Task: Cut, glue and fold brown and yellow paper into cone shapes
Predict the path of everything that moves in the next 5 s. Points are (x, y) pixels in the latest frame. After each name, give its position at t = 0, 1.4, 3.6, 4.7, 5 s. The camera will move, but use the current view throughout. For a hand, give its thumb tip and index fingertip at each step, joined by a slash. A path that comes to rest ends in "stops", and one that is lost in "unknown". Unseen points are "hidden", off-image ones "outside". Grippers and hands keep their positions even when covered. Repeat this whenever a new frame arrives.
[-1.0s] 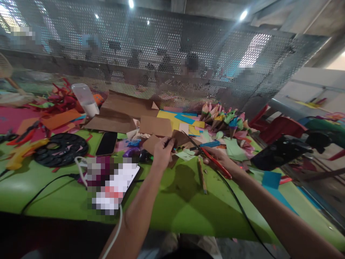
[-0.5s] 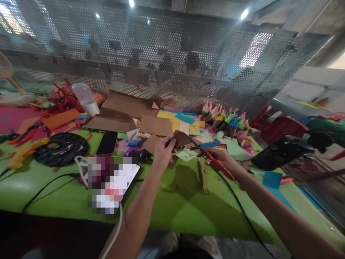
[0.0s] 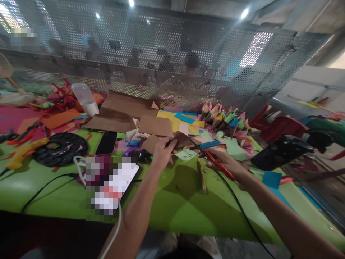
red and yellow handled scissors: (209, 156) (211, 159) hidden (188, 138) (188, 138)
small brown paper piece: (182, 140) (187, 147) (184, 144) (184, 148) (185, 149)
left hand: (178, 140)/(175, 148) (185, 146)/(182, 152) unknown
right hand: (203, 163)/(200, 158) (203, 165)/(202, 161) (194, 139)/(193, 145) (189, 148)/(189, 146) (190, 145)/(190, 149)

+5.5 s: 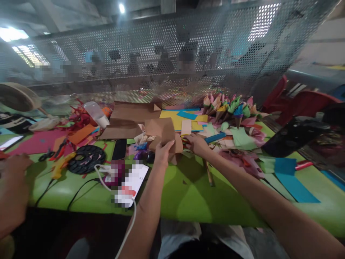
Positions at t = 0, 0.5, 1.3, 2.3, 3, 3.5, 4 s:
red and yellow handled scissors: (185, 137) (185, 130) hidden (197, 149) stops
small brown paper piece: (171, 138) (172, 142) (177, 144) stops
left hand: (175, 140)/(171, 139) (176, 141)/(172, 139) (179, 142)/(177, 141) stops
right hand: (187, 145)/(183, 139) (186, 138)/(183, 131) unknown

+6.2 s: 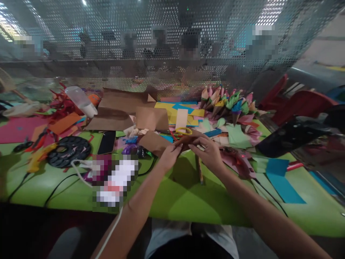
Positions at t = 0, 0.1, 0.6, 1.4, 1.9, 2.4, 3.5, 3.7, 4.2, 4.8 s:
left hand: (185, 144)/(189, 141) (185, 143)/(190, 141) (186, 149)/(190, 142) (185, 150)/(188, 142) (186, 145)/(190, 138) (185, 145)/(188, 141) (181, 144)/(185, 142) (182, 146)/(185, 143) (183, 146)/(184, 143) (186, 147)/(186, 150)

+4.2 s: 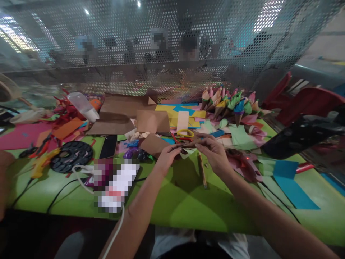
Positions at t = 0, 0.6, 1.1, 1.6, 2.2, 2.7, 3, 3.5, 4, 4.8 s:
left hand: (184, 149)/(186, 145) (187, 150)/(188, 152) (184, 149)/(184, 156) (181, 147)/(180, 153) (184, 146)/(182, 156) (182, 149)/(180, 157) (184, 149)/(180, 157) (184, 149)/(180, 156) (186, 149)/(185, 157) (189, 151)/(184, 160)
right hand: (196, 144)/(195, 147) (194, 146)/(195, 149) (194, 145)/(195, 146) (194, 146)/(194, 145) (195, 146)/(195, 146) (196, 145)/(196, 146) (196, 145)/(195, 147) (195, 146)/(195, 147) (194, 148)/(198, 150) (190, 150)/(193, 148)

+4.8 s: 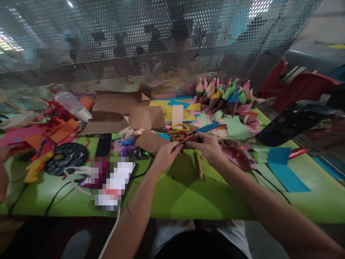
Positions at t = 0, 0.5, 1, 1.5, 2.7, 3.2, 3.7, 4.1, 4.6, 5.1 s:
left hand: (183, 145)/(180, 155) (176, 141)/(174, 149) (176, 140)/(175, 146) (180, 143)/(177, 148) (177, 139)/(174, 146) (176, 137)/(175, 142) (177, 137)/(173, 147) (178, 140)/(176, 148) (182, 142)/(179, 149) (179, 140)/(176, 150)
right hand: (184, 145)/(187, 142) (187, 140)/(190, 139) (187, 141)/(190, 140) (182, 146)/(185, 144) (185, 143)/(188, 135) (187, 142)/(186, 142) (186, 146)/(187, 147) (185, 142)/(188, 146) (185, 143)/(191, 149) (188, 138)/(190, 143)

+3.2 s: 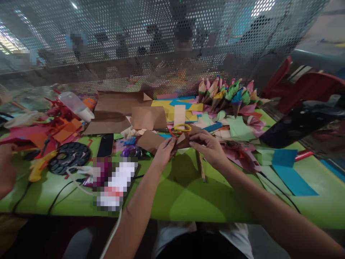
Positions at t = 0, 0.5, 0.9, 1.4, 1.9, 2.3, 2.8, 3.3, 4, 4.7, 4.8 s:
small brown paper piece: (184, 141) (183, 143) (185, 144) (187, 146) (188, 144) (188, 143) (188, 142) (189, 142) (188, 146) stops
left hand: (179, 137)/(177, 143) (179, 138)/(175, 147) (181, 141)/(179, 149) (184, 143)/(181, 150) (182, 141)/(178, 151) (184, 146)/(181, 147) (177, 144)/(178, 147) (179, 142)/(177, 150) (185, 146)/(182, 153) (184, 147)/(180, 155) (184, 147)/(180, 155)
right hand: (190, 143)/(188, 142) (189, 146)/(190, 147) (187, 143)/(190, 147) (187, 143)/(193, 150) (190, 139)/(193, 143) (192, 137)/(194, 141) (191, 138)/(194, 141) (192, 138)/(194, 141) (188, 142)/(194, 148) (185, 147)/(188, 145) (185, 145)/(188, 145)

